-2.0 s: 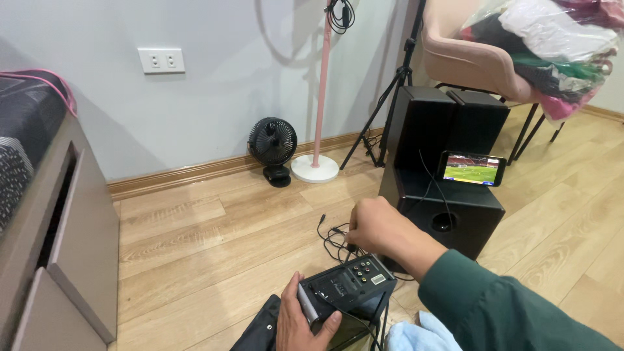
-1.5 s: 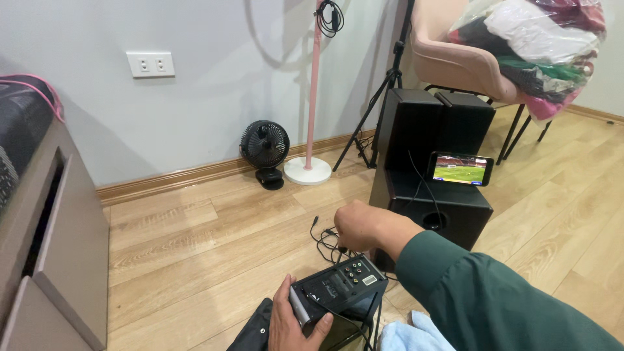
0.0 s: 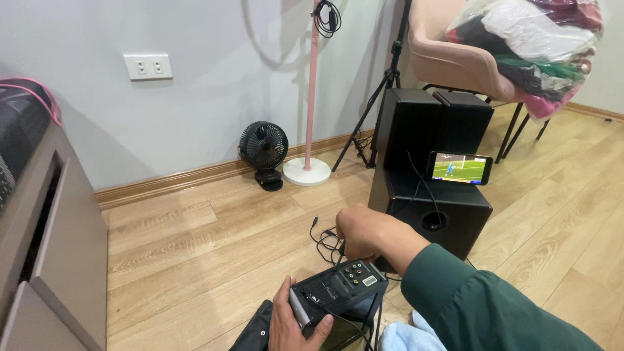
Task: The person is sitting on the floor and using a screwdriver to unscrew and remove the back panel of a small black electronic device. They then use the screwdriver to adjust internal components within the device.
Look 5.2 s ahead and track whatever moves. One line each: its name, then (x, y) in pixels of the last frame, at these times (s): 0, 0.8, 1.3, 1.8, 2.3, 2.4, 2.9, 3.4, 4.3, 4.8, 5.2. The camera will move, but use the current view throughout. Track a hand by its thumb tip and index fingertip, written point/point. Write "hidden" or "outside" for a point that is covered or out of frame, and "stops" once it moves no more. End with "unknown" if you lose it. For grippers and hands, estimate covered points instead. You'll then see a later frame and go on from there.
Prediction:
right hand: (361, 253)/(341, 243) (343, 242)/(343, 246) (344, 229)/(349, 236) (339, 236)/(346, 237) (330, 230)/(338, 231) (330, 233)/(337, 230) (332, 231)/(339, 233) (336, 225)/(341, 227) (338, 229)/(353, 233) (333, 232)/(350, 236) (355, 246)/(342, 235)

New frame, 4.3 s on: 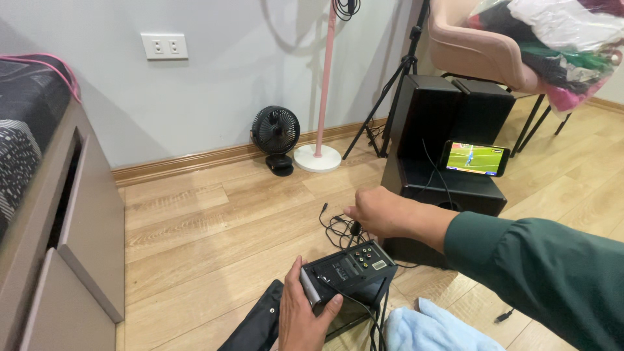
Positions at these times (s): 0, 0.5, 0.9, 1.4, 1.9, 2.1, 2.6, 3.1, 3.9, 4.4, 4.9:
right hand: (350, 211)/(365, 216) (346, 214)/(362, 219) (368, 228)/(355, 217) (351, 219)/(359, 219) (354, 210)/(366, 214) (355, 216)/(359, 220) (353, 216)/(362, 222) (356, 215)/(359, 218) (368, 233)/(355, 220) (356, 221)/(359, 221) (354, 215)/(363, 216)

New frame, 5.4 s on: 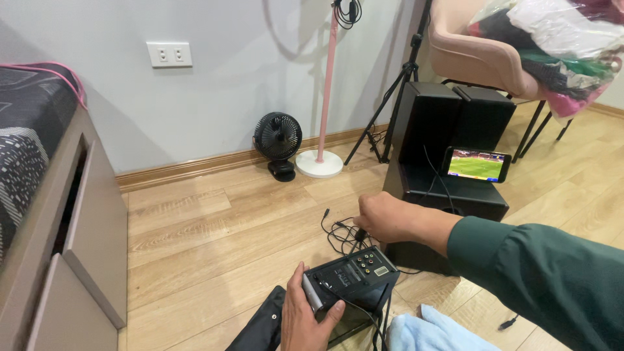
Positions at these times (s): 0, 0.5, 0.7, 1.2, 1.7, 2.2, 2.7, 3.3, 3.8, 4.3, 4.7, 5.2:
right hand: (354, 219)/(365, 219) (348, 215)/(362, 218) (356, 218)/(361, 221) (353, 221)/(358, 221) (356, 215)/(359, 221) (363, 236)/(358, 221) (347, 222)/(360, 221) (353, 215)/(365, 218) (362, 230)/(364, 222) (351, 224)/(363, 222) stops

